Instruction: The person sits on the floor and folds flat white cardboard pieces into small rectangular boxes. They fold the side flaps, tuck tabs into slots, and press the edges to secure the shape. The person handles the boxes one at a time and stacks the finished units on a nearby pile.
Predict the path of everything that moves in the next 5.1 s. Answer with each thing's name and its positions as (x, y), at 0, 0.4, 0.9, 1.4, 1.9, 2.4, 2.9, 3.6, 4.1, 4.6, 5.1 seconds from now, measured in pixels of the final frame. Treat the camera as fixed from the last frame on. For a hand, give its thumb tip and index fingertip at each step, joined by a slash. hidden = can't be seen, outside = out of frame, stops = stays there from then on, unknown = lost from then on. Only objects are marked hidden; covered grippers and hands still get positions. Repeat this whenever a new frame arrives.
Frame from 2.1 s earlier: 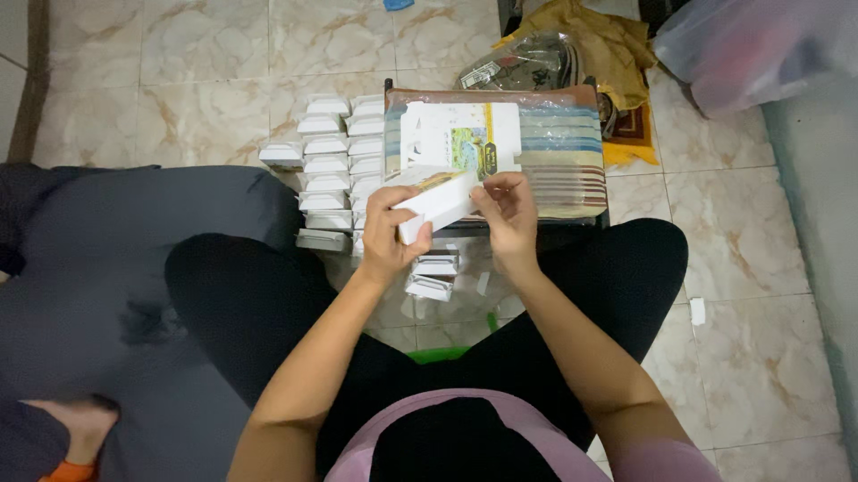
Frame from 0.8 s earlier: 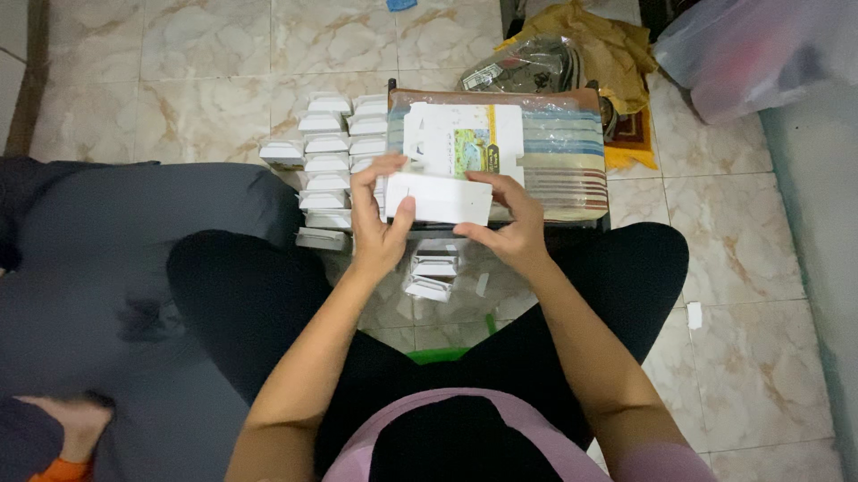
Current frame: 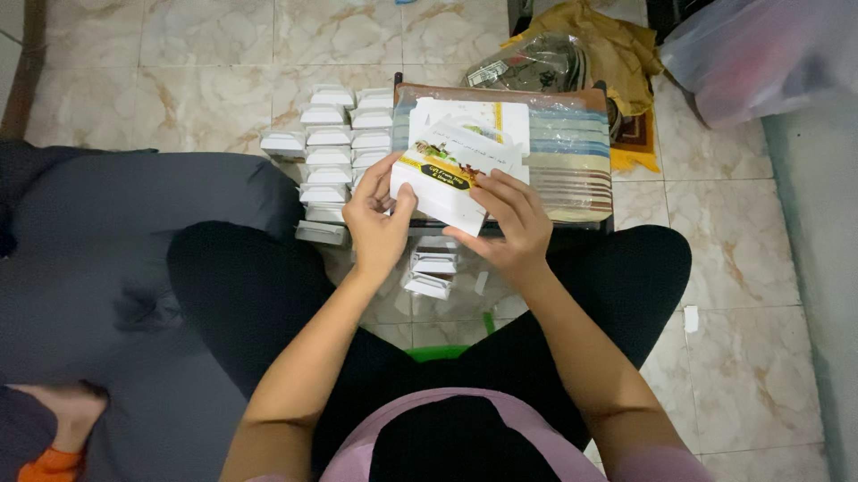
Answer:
white printed cardboard handle box: (444, 179) (442, 181) (451, 182) (447, 197) (449, 199) (422, 197) (441, 210) (453, 185) (470, 190) (465, 208) (458, 194)
left hand: (407, 186)/(399, 155) (401, 189)/(396, 155) (413, 187)/(405, 149) (401, 186)/(411, 169) (434, 207)/(410, 168) (397, 170)/(383, 159) (395, 165)/(403, 147) (439, 213)/(422, 162) (453, 231)/(437, 179) (456, 242)/(453, 188) (440, 194)/(416, 174)
right hand: (447, 230)/(476, 190) (446, 230)/(471, 193) (459, 226)/(492, 179) (468, 225)/(498, 195) (477, 225)/(487, 200) (476, 211)/(500, 148) (471, 200)/(476, 171) (542, 165)/(520, 147) (516, 219)/(508, 174) (485, 222)/(509, 192) (492, 191)/(503, 184)

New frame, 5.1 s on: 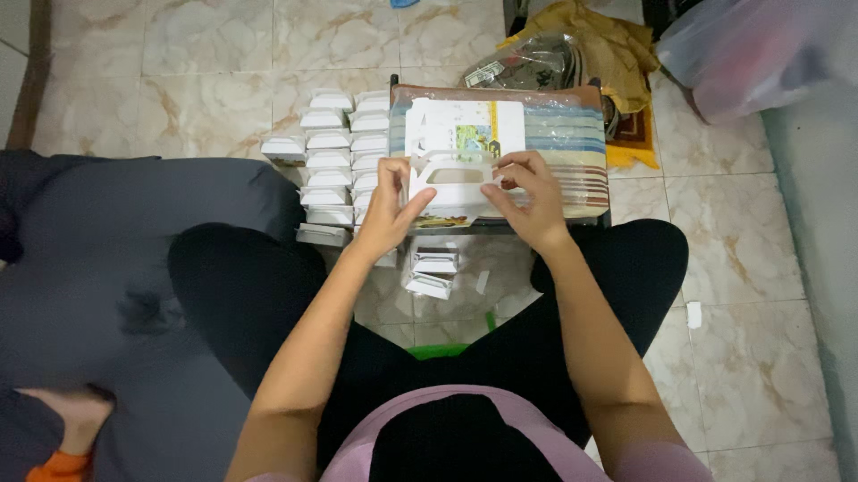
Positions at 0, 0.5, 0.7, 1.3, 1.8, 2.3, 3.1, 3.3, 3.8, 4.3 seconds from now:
white printed cardboard handle box: (452, 193) (444, 195) (442, 196) (445, 196) (444, 196) (445, 195) (428, 159) (452, 180) (442, 201) (443, 201)
left hand: (434, 193)/(410, 174) (423, 194)/(417, 181) (417, 192)/(416, 183) (426, 210)/(426, 189) (423, 206)/(430, 180) (433, 218)/(402, 142) (413, 203)/(424, 172) (424, 207)/(416, 164) (431, 211)/(414, 186) (428, 193)/(417, 183)
right hand: (485, 189)/(496, 181) (475, 187)/(473, 181) (479, 185)/(471, 178) (482, 194)/(465, 175) (466, 205)/(451, 179) (481, 184)/(471, 172) (490, 193)/(513, 151) (493, 184)/(507, 146) (471, 185)/(473, 175) (489, 182)/(478, 154)

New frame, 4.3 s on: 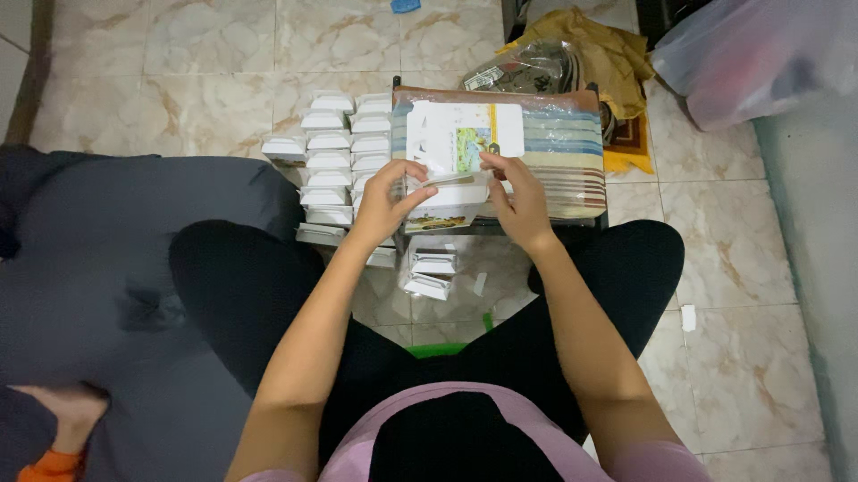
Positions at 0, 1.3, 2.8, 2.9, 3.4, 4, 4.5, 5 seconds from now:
white printed cardboard handle box: (446, 199) (444, 200) (443, 186) (440, 185) (441, 181) (464, 235) (470, 240) (471, 238)
left hand: (432, 192)/(421, 182) (435, 193)/(425, 183) (433, 181)/(416, 177) (433, 180)/(417, 174) (436, 174)/(424, 169) (463, 212)/(446, 176) (450, 196)/(451, 170) (455, 193)/(454, 168)
right hand: (493, 181)/(483, 154) (476, 186)/(480, 178) (456, 182)/(458, 172) (455, 178)/(456, 171) (449, 168)/(447, 155) (491, 188)/(494, 177) (491, 193)/(489, 186) (489, 196)/(492, 184)

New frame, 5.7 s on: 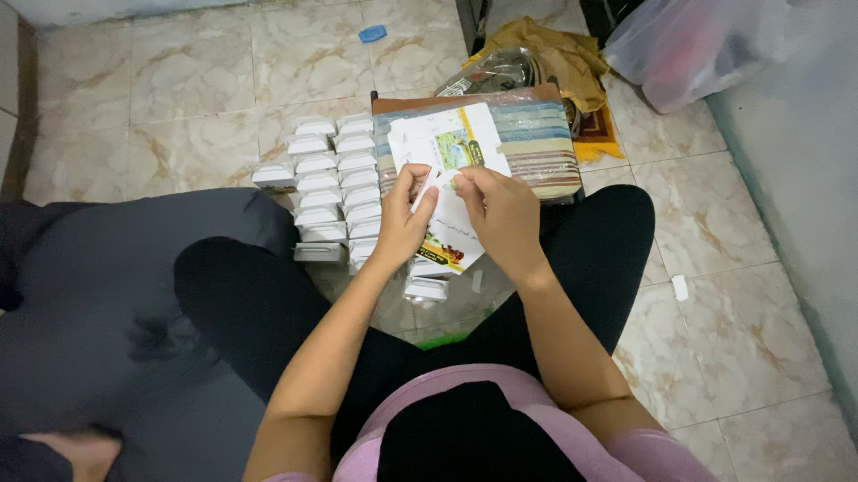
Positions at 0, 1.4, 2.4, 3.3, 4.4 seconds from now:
white printed cardboard handle box: (449, 225) (451, 232) (452, 186) (441, 215) (441, 232)
left hand: (435, 188)/(432, 176) (434, 195)/(427, 181) (438, 212)/(426, 168) (415, 193)/(419, 166) (405, 192)/(440, 184)
right hand: (457, 179)/(459, 178) (445, 197)/(447, 193) (502, 163)/(509, 150) (449, 199)/(453, 191) (432, 205)/(433, 200)

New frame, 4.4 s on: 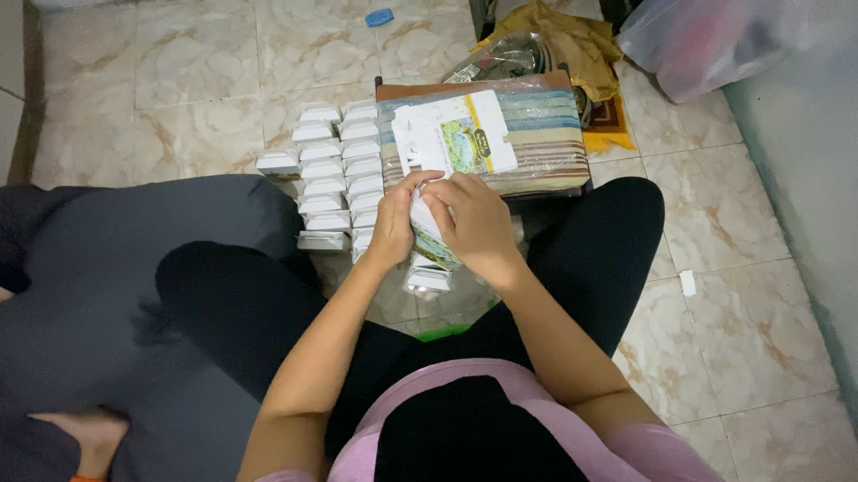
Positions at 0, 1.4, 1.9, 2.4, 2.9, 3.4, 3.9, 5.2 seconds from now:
white printed cardboard handle box: (437, 228) (447, 221) (438, 208) (420, 226) (378, 290) (369, 269) (375, 272) (373, 277)
clear plastic bag of box blanks: (476, 135) (476, 135) (476, 135) (476, 135) (476, 135) (476, 135) (476, 135) (449, 149)
left hand: (401, 186)/(438, 177) (447, 212)/(441, 161) (438, 201)/(410, 143) (397, 245)/(397, 199) (344, 239)/(341, 191) (362, 239)/(354, 205) (366, 243)/(357, 206) (401, 204)/(376, 160)
right hand: (428, 200)/(430, 194) (450, 184)/(456, 178) (456, 183)/(459, 173) (441, 214)/(440, 208) (386, 276)/(392, 277) (385, 269)/(389, 270) (385, 269)/(390, 274) (522, 141)/(529, 144)

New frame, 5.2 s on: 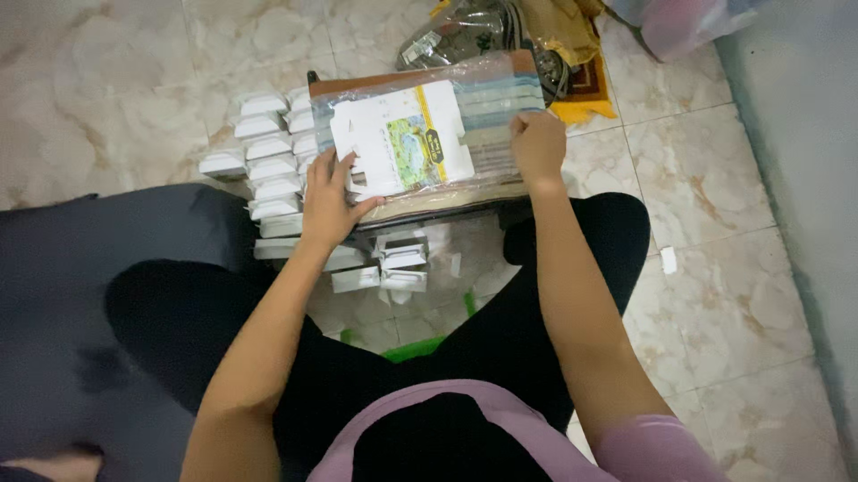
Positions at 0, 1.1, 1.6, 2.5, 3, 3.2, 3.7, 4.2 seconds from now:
flat printed cardboard box blank: hidden hidden hidden (410, 142) (495, 115) (564, 84) (440, 93) (399, 148)
clear plastic bag of box blanks: (432, 137) (436, 139) (432, 140) (422, 144) (399, 147) (393, 144) (394, 184) (394, 184)
left hand: (381, 203)/(349, 155) (371, 198)/(335, 155) (374, 199)/(334, 156) (376, 202)/(334, 156) (377, 202)/(355, 157) (377, 202)/(364, 156) (366, 196)/(375, 175) (345, 177)/(335, 162)
right hand: (513, 123)/(520, 127) (496, 124)/(505, 115) (520, 117)/(523, 108) (450, 137)/(451, 133) (547, 110)/(548, 98) (618, 89)/(623, 73) (501, 110)/(498, 94) (424, 205)/(416, 146)

